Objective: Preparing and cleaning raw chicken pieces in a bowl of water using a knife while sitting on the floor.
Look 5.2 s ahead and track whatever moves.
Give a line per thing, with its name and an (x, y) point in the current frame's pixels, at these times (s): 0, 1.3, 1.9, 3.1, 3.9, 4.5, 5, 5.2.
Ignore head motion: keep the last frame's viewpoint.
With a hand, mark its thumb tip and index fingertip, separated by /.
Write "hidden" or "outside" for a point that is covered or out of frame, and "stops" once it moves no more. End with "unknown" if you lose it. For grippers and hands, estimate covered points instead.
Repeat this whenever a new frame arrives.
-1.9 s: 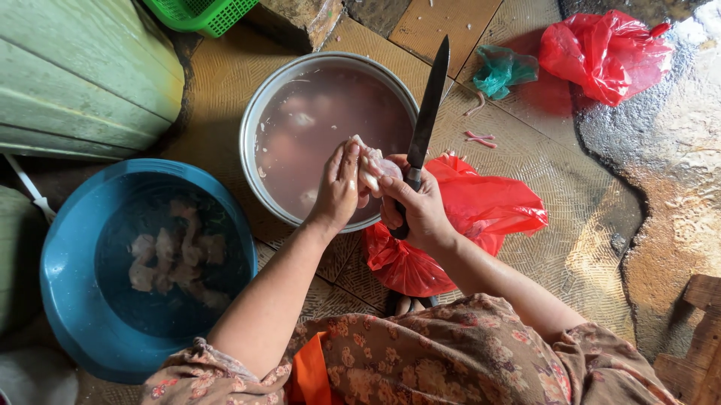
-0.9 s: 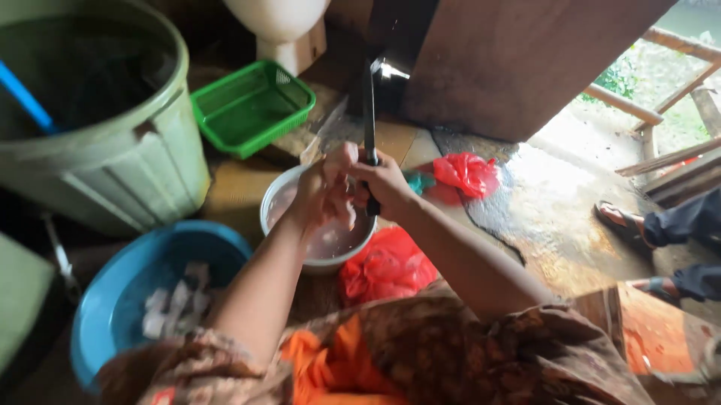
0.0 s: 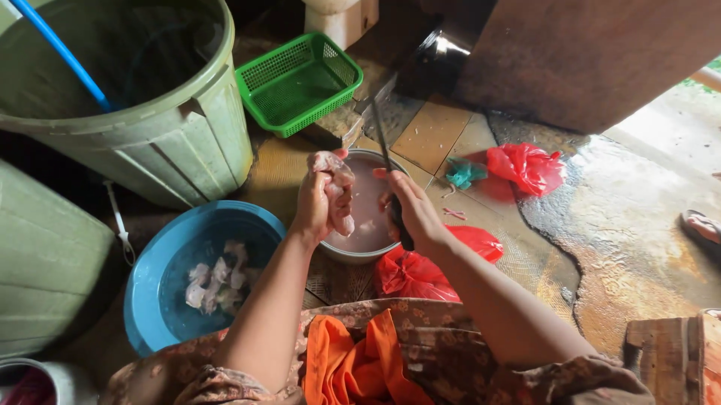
black-handled kitchen knife: (390, 171) (380, 185) (375, 170) (341, 179) (351, 174) (383, 169) (413, 139) (444, 127)
raw chicken piece: (337, 189) (361, 169) (349, 179) (347, 174) (358, 184) (359, 177) (350, 176) (334, 180)
left hand: (330, 173)/(342, 155) (353, 186)/(339, 154) (352, 176)/(359, 156) (355, 176)/(357, 162) (363, 183)/(370, 178) (358, 185)/(369, 177) (346, 180)/(350, 172) (331, 170)/(335, 165)
right hand: (395, 176)/(377, 175) (385, 173)/(369, 158) (387, 175)/(368, 178) (367, 198)/(363, 168) (372, 195)/(368, 165) (389, 168)/(379, 150) (421, 150)/(413, 138) (454, 142)/(440, 136)

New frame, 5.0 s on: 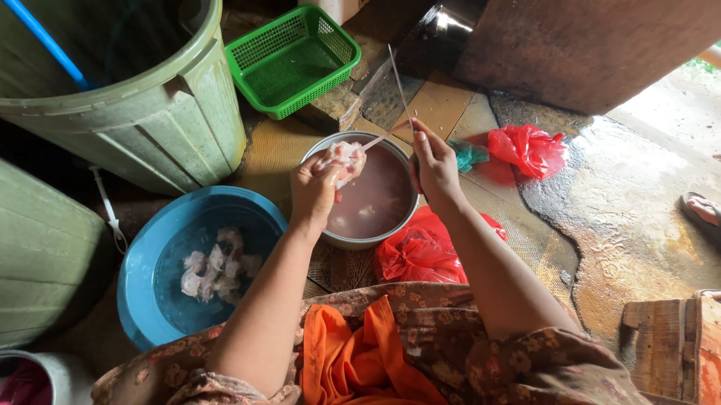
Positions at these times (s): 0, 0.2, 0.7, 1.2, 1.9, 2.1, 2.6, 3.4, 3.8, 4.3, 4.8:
black-handled kitchen knife: (410, 121) (442, 110) (454, 141) (390, 142) (365, 165) (366, 188) (335, 197) (327, 184) (327, 179) (331, 155) (398, 130)
raw chicken piece: (345, 161) (328, 165) (309, 170) (352, 176) (360, 208) (346, 201) (332, 188) (327, 182) (331, 185) (346, 198) (330, 203)
left hand: (340, 165)/(345, 156) (324, 153)/(328, 149) (297, 150)/(292, 140) (316, 148)/(347, 168) (333, 172)/(364, 177) (307, 166)/(337, 175) (280, 159)/(312, 165) (286, 155)/(319, 170) (290, 153)/(320, 166) (327, 156)/(347, 171) (308, 156)/(331, 180)
right hand: (419, 133)/(410, 121) (452, 125)/(437, 119) (454, 133)/(444, 144) (375, 153)/(364, 149) (350, 181)/(360, 151) (357, 194)/(364, 177) (351, 215)/(349, 207) (345, 211)/(345, 187) (344, 204)/(346, 175) (350, 182)/(349, 156) (415, 149)/(412, 136)

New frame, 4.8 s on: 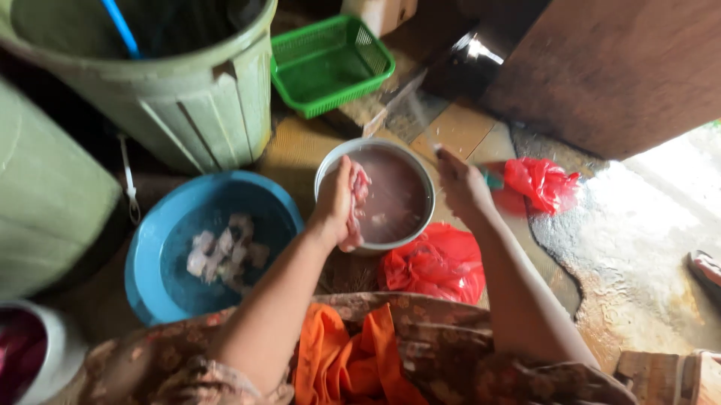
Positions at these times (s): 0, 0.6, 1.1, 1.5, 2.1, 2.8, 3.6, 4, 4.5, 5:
black-handled kitchen knife: (431, 139) (491, 130) (451, 140) (443, 136) (436, 140) (420, 156) (407, 183) (394, 180) (390, 168) (391, 153)
raw chicken piece: (356, 200) (204, 243) stops
raw chicken piece: hidden hidden hidden hidden (358, 203) (365, 214) (364, 207) (379, 184) (384, 176) (390, 162)
left hand: (343, 151)/(361, 178) (310, 188)/(302, 178) (379, 216)/(375, 219) (370, 210)/(371, 208) (360, 176)/(352, 178) (367, 182)/(365, 187) (356, 171)/(364, 188) (357, 158)/(381, 168) (354, 151)/(372, 160) (369, 149)/(390, 161)
right hand: (446, 160)/(444, 147) (486, 132)/(489, 126) (453, 153)/(453, 142) (452, 153)/(452, 144) (442, 154)/(442, 147) (426, 170)/(430, 155) (414, 204)/(416, 192) (403, 201)/(404, 190) (401, 196)/(402, 180) (399, 186)/(408, 162)

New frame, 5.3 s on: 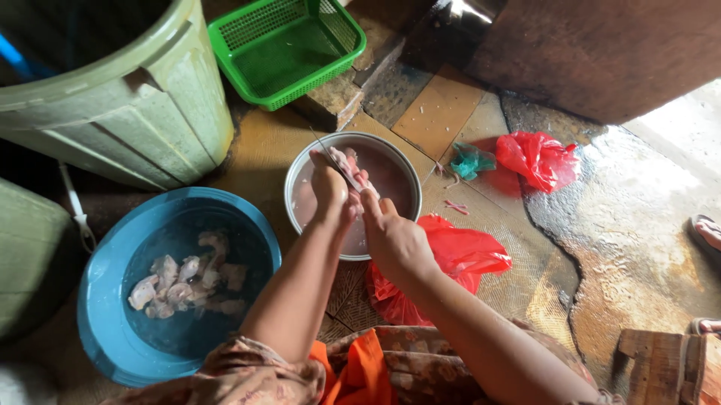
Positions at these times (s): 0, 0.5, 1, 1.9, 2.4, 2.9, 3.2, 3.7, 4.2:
black-handled kitchen knife: (355, 185) (350, 168) (370, 149) (352, 173) (373, 183) (364, 152) (362, 149) (489, 148) (434, 165)
raw chicken piece: (348, 174) (351, 177) (356, 178) (357, 173) (371, 176) (362, 169) (358, 173) (358, 175) (374, 166)
left hand: (315, 147)/(346, 154) (321, 146)/(345, 149) (320, 150)/(349, 161) (328, 151)/(350, 162) (346, 151)/(367, 162) (373, 169)/(370, 161) (372, 176)/(362, 164) (356, 162)/(351, 150) (336, 133)/(352, 141)
right hand: (372, 221)/(370, 189) (373, 214)/(372, 176) (383, 186)/(382, 169) (363, 198)/(375, 180) (378, 183)/(368, 164) (383, 181)/(386, 155) (381, 180)/(385, 155) (485, 156)/(489, 129) (416, 191)/(398, 173)

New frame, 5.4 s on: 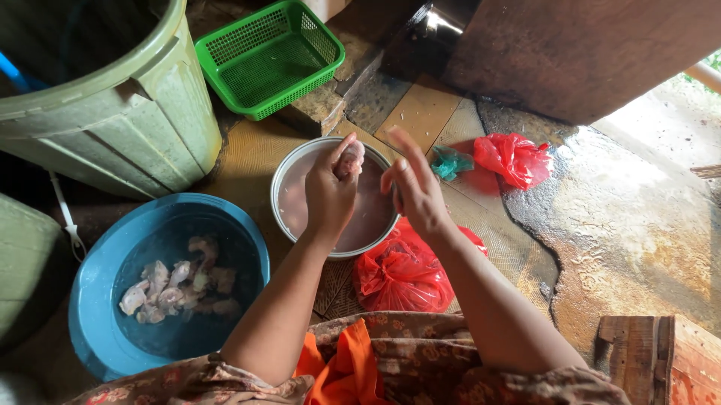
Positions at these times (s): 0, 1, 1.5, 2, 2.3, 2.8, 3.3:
black-handled kitchen knife: (397, 174) (343, 163) (338, 161) (372, 168) (375, 138) (456, 124) (387, 172)
raw chicken piece: (349, 161) (348, 168) (350, 171) (357, 169) (355, 166) (340, 169) (354, 179)
left hand: (359, 160)/(354, 134) (352, 169)/(356, 140) (356, 170)/(359, 140) (357, 166)/(360, 146) (357, 163)/(359, 144) (346, 161)/(350, 149) (356, 171)/(361, 148)
right hand: (397, 162)/(394, 133) (359, 186)/(358, 162) (357, 187)/(357, 159) (376, 168)/(368, 145) (385, 157)/(379, 136) (463, 130)/(457, 114) (383, 178)/(377, 159)

